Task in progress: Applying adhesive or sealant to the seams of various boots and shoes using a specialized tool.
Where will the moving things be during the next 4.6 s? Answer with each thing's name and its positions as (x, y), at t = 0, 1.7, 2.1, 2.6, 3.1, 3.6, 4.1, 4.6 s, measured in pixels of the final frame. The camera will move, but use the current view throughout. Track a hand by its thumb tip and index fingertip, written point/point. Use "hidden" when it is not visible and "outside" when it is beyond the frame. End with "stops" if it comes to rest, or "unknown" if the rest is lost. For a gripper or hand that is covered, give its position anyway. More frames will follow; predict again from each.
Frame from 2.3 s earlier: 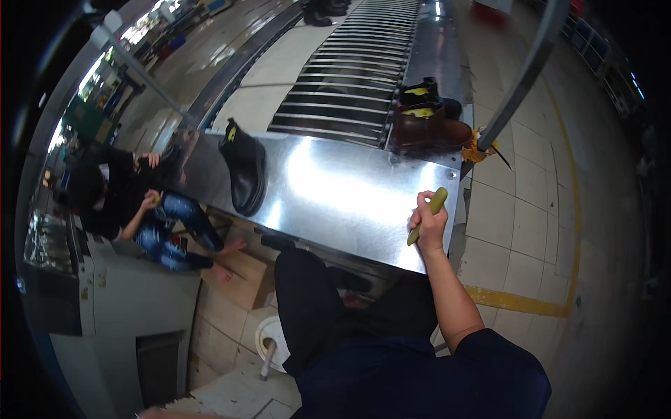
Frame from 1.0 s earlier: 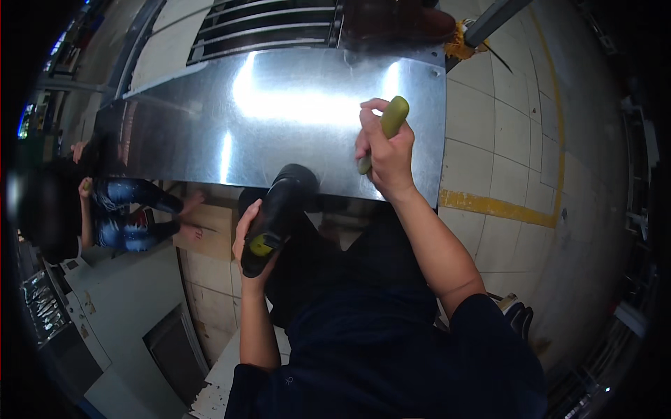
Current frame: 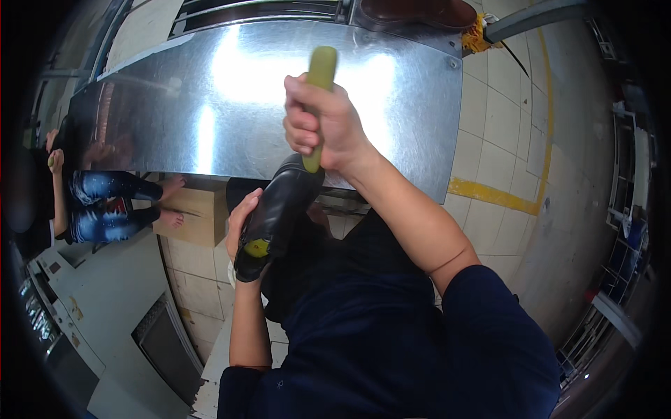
yellow-green seam tool: (318, 108) (405, 97) (345, 92) (348, 67) (443, 110) (400, 93) (348, 73) (421, 72)
black ankle boot: (277, 215) (317, 164) (309, 166) (309, 170) (318, 176) (320, 175) (321, 168) (311, 132)
left hand: (285, 226)/(253, 199) (300, 179)/(313, 150) (297, 184)/(317, 158) (301, 186)/(319, 159) (290, 176)/(307, 144) (295, 180)/(307, 146) (287, 174)/(312, 137) (324, 127)/(292, 103)
right hand: (287, 87)/(294, 107) (379, 78)/(372, 91) (303, 93)/(313, 97) (322, 37)/(322, 50) (449, 72)/(423, 83) (367, 70)/(365, 87) (311, 60)/(314, 72) (428, 47)/(397, 37)

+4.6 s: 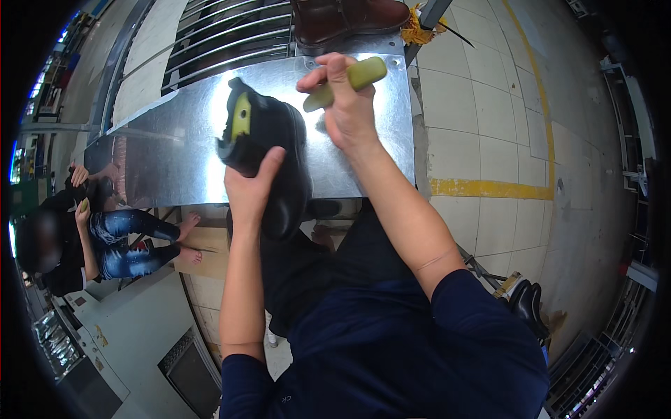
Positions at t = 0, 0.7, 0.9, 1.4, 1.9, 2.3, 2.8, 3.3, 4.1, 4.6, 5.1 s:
yellow-green seam tool: (346, 84) (280, 72) (263, 77) (299, 111) (387, 164) (404, 192) (399, 149) (390, 92) (361, 123) (340, 123) (314, 186)
black ankle boot: (273, 157) (267, 163) (266, 162) (264, 159) (290, 151) (309, 142) (292, 165) (296, 172) (265, 177) outside outside
left hand: (284, 152)/(259, 138) (250, 164)/(247, 149) (252, 162)/(250, 150) (257, 156)/(254, 149) (286, 131)/(271, 130) (278, 117)/(261, 93) (271, 191)/(245, 157) (274, 217)/(267, 201) (274, 205)/(262, 195) outside outside
right hand: (339, 61)/(321, 62) (264, 56)/(256, 60) (243, 64)/(243, 73) (294, 86)/(290, 109) (396, 144)/(377, 167) (411, 164)/(391, 187) (392, 121)/(377, 129) (388, 61)/(371, 81) (371, 92)/(360, 102) (318, 105)/(320, 107) (289, 183)/(295, 186)

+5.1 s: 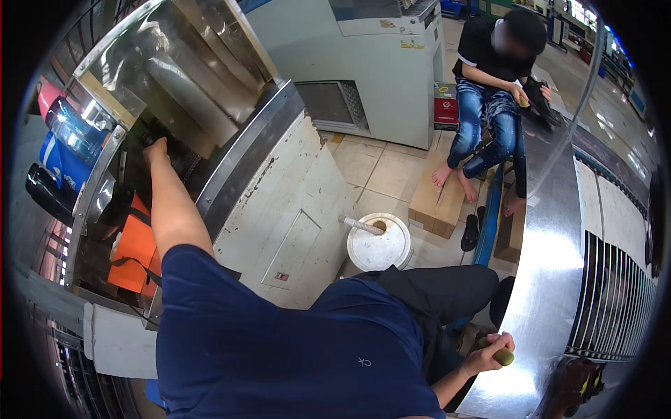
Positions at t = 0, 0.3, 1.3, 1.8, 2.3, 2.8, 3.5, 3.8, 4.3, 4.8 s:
yellow-green seam tool: (497, 352) (493, 345) (573, 408) (531, 395) (506, 401) (533, 360) (531, 360) (529, 367) outside (519, 407)
black ankle boot: (155, 136) (169, 144) hidden hidden hidden hidden hidden hidden hidden hidden
brown ankle boot: (571, 388) (571, 388) (572, 389) (544, 367) (485, 300) (468, 310) (469, 301) (473, 299) (495, 343) (498, 347)
left hand: (173, 141)/(166, 151) (183, 144)/(173, 153) (332, 69)/(298, 68) (552, 381)/(573, 355) (470, 299)/(497, 293) (461, 312)/(491, 298) (461, 305)/(490, 292) (468, 306)/(496, 293) (492, 335)/(502, 350) (483, 342)/(502, 357)
right hand: (508, 337)/(502, 338) (498, 328)/(494, 330) (575, 395)/(584, 402) (538, 380)/(541, 382) (522, 395)/(527, 385) (550, 362)/(545, 346) (546, 353)/(540, 345) (543, 359)/(538, 354) outside/(525, 415) (532, 392)/(527, 389)

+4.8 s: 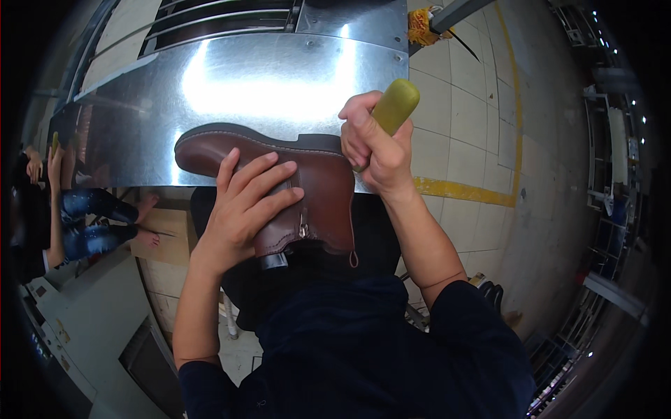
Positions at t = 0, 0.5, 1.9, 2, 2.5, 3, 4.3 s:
yellow-green seam tool: (384, 123) (366, 102) (312, 99) (309, 102) (333, 109) (380, 163) (325, 98)
brown ankle boot: (285, 189) (290, 169) (264, 178) (264, 177) (264, 177) (268, 184) (260, 181)
left hand: (284, 225)/(298, 191) (261, 173)/(279, 146) (248, 195)/(251, 170) (250, 194)/(251, 171) (246, 188)/(243, 160) (255, 191)/(245, 161) (250, 193)/(249, 173)
right hand: (354, 109)/(347, 117) (343, 81)/(336, 93) (274, 97)/(279, 104) (266, 85)/(278, 95) (317, 83)/(300, 118) (369, 145)/(354, 165) (283, 90)/(290, 81)

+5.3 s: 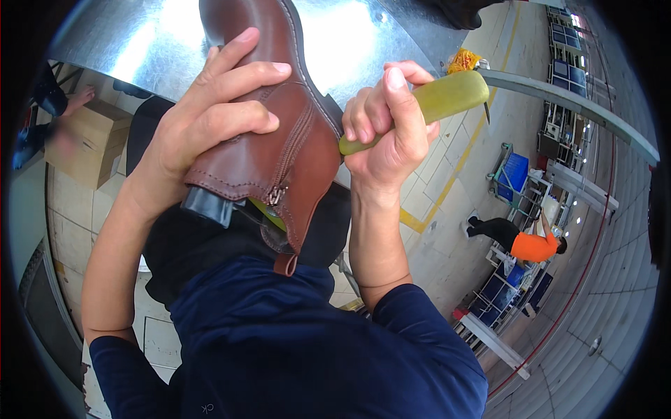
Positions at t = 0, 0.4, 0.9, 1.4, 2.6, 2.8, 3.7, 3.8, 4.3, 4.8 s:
yellow-green seam tool: (415, 111) (394, 82) outside (561, 70) (450, 45) (456, 116) (393, 215) (396, 201) (407, 114) (217, 137)
brown ankle boot: (270, 126) (268, 96) (268, 85) (304, 56) (310, 83) (325, 78) (353, 105) (343, 97) (327, 112) hidden
left hand: (246, 142)/(265, 120) (244, 154)/(273, 122) (262, 149)/(295, 120) (334, 76)/(319, 30) (314, 65)/(292, 45) (327, 62)/(304, 39) outside outside (285, 151)/(275, 89) unknown
right hand: (400, 74)/(394, 69) (356, 54)/(358, 51) unknown

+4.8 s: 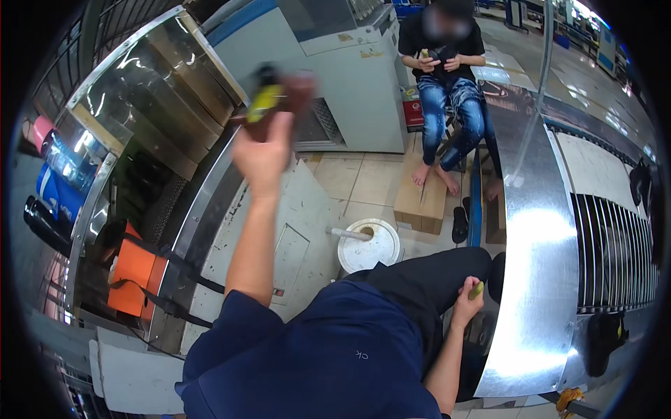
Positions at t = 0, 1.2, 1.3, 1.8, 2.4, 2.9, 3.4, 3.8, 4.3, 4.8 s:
yellow-green seam tool: (475, 291) (607, 370) (613, 357) (591, 323) (580, 330) (507, 355) (525, 351) (552, 334) (546, 310) (548, 286)
black ankle boot: (604, 340) (605, 339) (599, 334) (585, 326) (593, 320) (560, 327) (469, 279) (477, 277) (456, 283) (461, 291)
left hand: (287, 115)/(266, 112) (320, 94)/(291, 79) (361, 117)/(348, 97) (521, 236)/(532, 214) (590, 316)/(592, 302) (579, 334)/(589, 316) (459, 290)/(489, 269) (477, 281)/(504, 266) (456, 287)/(488, 264) (473, 274)/(490, 270)

